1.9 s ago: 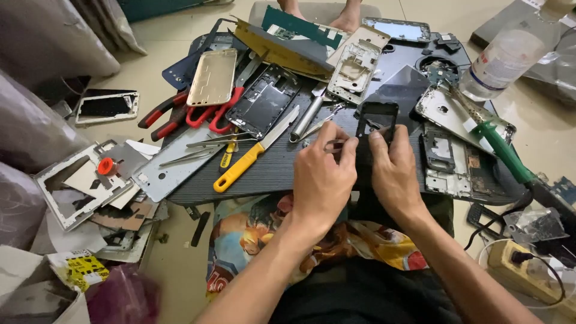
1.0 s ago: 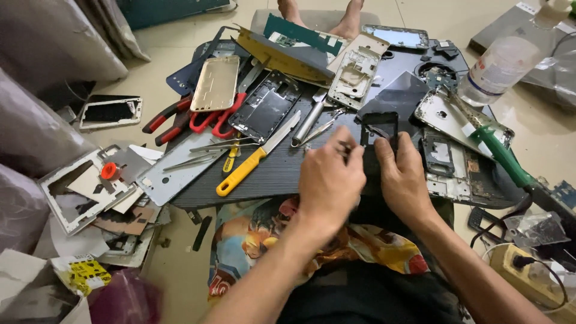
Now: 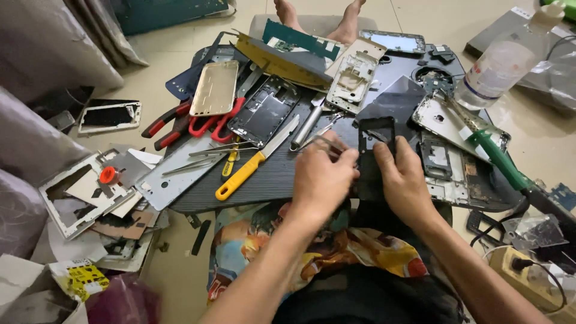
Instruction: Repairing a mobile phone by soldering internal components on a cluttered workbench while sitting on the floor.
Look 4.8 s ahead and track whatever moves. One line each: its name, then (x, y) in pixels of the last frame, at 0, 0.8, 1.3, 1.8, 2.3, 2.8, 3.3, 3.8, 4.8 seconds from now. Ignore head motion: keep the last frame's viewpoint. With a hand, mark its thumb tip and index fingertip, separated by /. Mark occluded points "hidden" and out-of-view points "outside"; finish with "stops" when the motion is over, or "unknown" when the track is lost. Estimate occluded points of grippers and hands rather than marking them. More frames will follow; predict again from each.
left hand: (356, 153)/(353, 158) (354, 153)/(350, 159) (348, 136)/(343, 161) (342, 141)/(343, 157) (341, 139)/(344, 154) (351, 137)/(350, 160) (369, 156)/(352, 173) (343, 143)/(346, 158) (373, 153)/(355, 171)
right hand: (382, 144)/(381, 161) (376, 146)/(379, 161) (376, 143)/(378, 158) (383, 140)/(382, 156) (392, 133)/(381, 148) (374, 140)/(392, 133) (378, 141)/(380, 156) (386, 135)/(378, 156) (382, 140)/(378, 154)

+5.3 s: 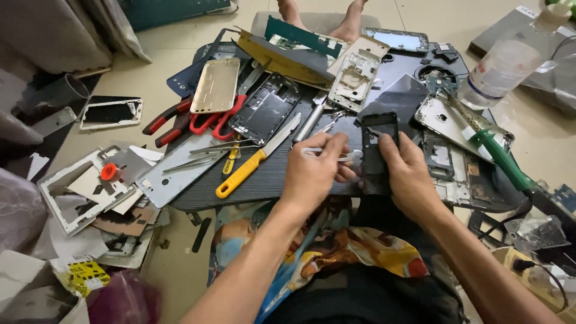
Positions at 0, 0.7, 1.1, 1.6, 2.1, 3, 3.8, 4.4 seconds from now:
flat silver pry tool: (332, 155) (333, 151) (327, 152) (355, 153) (355, 150) (292, 124) (287, 152) (284, 170)
left hand: (347, 142)/(350, 156) (346, 135)/(349, 150) (341, 123)/(348, 151) (369, 153)/(361, 156) (362, 150)/(372, 158) (293, 131)/(297, 119) (317, 159)/(308, 153) (322, 160)/(312, 154)
right hand: (384, 134)/(372, 150) (394, 128)/(383, 139) (393, 127)/(380, 141) (385, 129)/(372, 140) (390, 135)/(380, 151) (360, 140)/(364, 147) (399, 129)/(383, 147) (398, 128)/(384, 147)

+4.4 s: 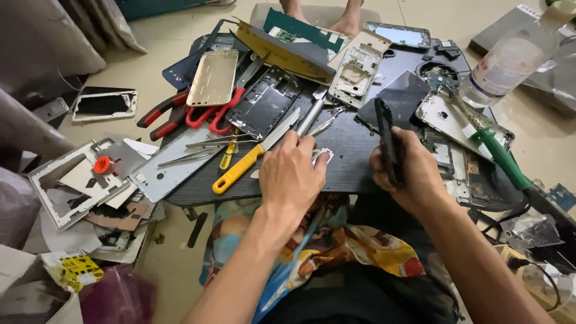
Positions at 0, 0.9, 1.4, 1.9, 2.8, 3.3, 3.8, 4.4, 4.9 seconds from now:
black phone frame: (388, 143) (376, 145) (367, 150) (365, 153) stops
razor blade: (323, 156) (345, 127) (344, 145) (347, 149) (347, 153) (346, 146) (347, 152) (341, 140) (339, 138)
left hand: (322, 157)/(312, 151) (340, 130)/(342, 125) (345, 150)/(345, 149) (348, 153)/(345, 156) (345, 159)/(345, 163) (348, 150)/(346, 157) (349, 157)/(346, 164) (341, 145)/(345, 152) (338, 143)/(343, 151)
right hand: (401, 125)/(386, 145) (383, 120)/(386, 125) (372, 127)/(365, 136) (368, 132)/(361, 141) (372, 131)/(363, 142) (368, 131)/(368, 139) (372, 130)/(362, 145) (368, 129)/(363, 138) (355, 145)/(357, 143)

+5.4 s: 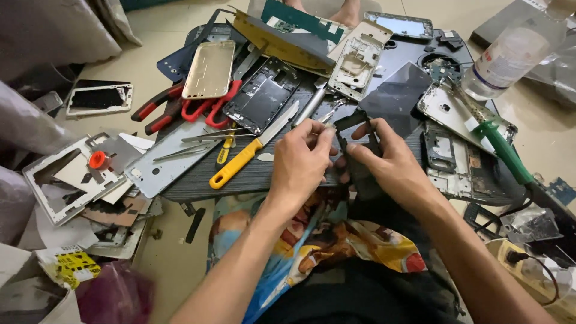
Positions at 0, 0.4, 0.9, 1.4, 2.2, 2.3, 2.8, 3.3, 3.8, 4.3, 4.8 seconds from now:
black phone frame: (362, 155) (359, 157) (358, 156) (359, 156) (367, 148) (368, 148) (369, 142) (379, 141) (368, 133) (356, 147) (357, 143)
razor blade: (328, 127) (325, 129) (327, 132) (329, 135) (293, 110) (291, 116) (281, 146) stops
curved metal tweezers: (215, 135) (215, 135) (215, 135) (215, 135) (215, 135) (215, 135) (231, 116) (325, 127) (319, 122) (326, 139) hidden
left hand: (329, 132)/(332, 138) (325, 133)/(327, 140) (327, 138)/(328, 145) (332, 139)/(330, 147) (296, 126)/(305, 119) (256, 124)/(260, 120) (234, 128)/(234, 120) (334, 136)/(341, 121) (332, 133)/(338, 116) (336, 134)/(342, 116) (339, 134)/(345, 117)
right hand: (349, 147)/(353, 136) (347, 148)/(351, 139) (347, 146)/(349, 141) (343, 148)/(351, 142) (357, 138)/(361, 133) (357, 138)/(361, 132) (361, 131)/(368, 107) (397, 94)/(365, 92) (352, 101)/(350, 105) (360, 79)/(346, 108) (356, 81)/(341, 104)

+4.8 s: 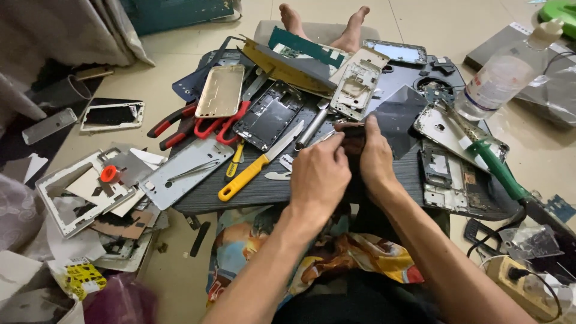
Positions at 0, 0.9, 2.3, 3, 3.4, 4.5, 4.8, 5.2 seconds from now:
black phone frame: (356, 160) (348, 162) (347, 161) (347, 160) (341, 163) (359, 160) (356, 161) (352, 162)
left hand: (338, 152)/(344, 135) (333, 152)/(338, 139) (332, 150)/(336, 138) (330, 153)/(336, 140) (325, 153)/(329, 142) (319, 151)/(326, 146) stops
right hand: (353, 103)/(340, 124) (353, 116)/(330, 130) (360, 120)/(332, 127) (357, 114)/(332, 128) (354, 118)/(326, 129) (362, 111)/(339, 134) (353, 112)/(337, 138) (339, 111)/(322, 145)

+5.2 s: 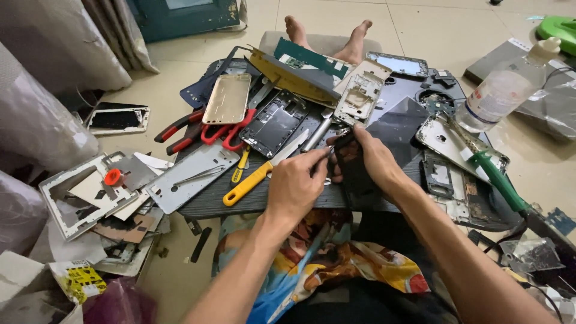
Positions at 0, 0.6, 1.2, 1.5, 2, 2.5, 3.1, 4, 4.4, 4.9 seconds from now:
black phone frame: (356, 169) (356, 170) (354, 170) (357, 170) (358, 170) (358, 165) (358, 162) (362, 152) (369, 140) (370, 142)
curved metal tweezers: (320, 162) (318, 157) (320, 154) (322, 156) (323, 167) (324, 160) (323, 160) (322, 155) (332, 169) (337, 179)
left hand: (324, 160)/(331, 152) (322, 159)/(330, 155) (323, 158)/(327, 152) (326, 160)/(332, 154) (329, 170)/(333, 165) (331, 161)/(334, 159) (329, 164)/(335, 162) (326, 156)/(329, 154) (339, 169)/(342, 162) (347, 177)/(346, 172)
right hand: (344, 119)/(327, 152) (358, 122)/(337, 146) (370, 121)/(343, 128) (378, 122)/(352, 131) (381, 122)/(352, 127) (364, 130)/(360, 129) (369, 131)/(359, 117) (375, 135)/(355, 130) (393, 128)/(365, 124) (397, 132)/(370, 127)

